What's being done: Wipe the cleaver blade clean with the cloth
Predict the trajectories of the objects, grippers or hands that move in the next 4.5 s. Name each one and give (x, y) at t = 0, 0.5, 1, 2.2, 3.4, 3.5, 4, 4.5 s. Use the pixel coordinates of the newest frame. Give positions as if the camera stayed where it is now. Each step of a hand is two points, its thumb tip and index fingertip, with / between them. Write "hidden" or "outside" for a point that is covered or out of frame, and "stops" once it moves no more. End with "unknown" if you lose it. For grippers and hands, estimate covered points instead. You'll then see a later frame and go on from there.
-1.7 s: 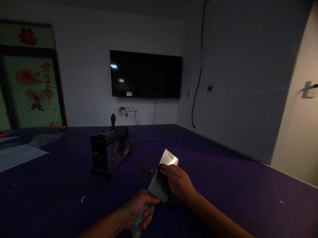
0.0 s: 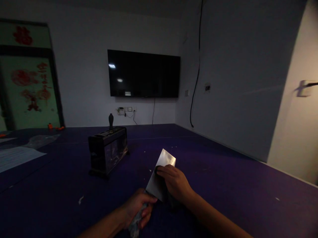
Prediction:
dark wiping cloth: (166, 189) (173, 174) (170, 184) (169, 176) (160, 192) (163, 189) (159, 195) (157, 199)
left hand: (155, 200)/(150, 208) (158, 204)/(151, 213) (158, 206)/(151, 216) (156, 200)/(152, 209) (154, 198)/(146, 209) (154, 200)/(150, 208) (154, 205)/(148, 208) (154, 208)/(148, 209)
right hand: (165, 175)/(155, 174) (178, 164)/(169, 157) (169, 172)/(158, 167) (172, 168)/(162, 160) (159, 183)/(150, 182) (162, 179)/(152, 176) (157, 187)/(147, 185) (155, 192)/(146, 191)

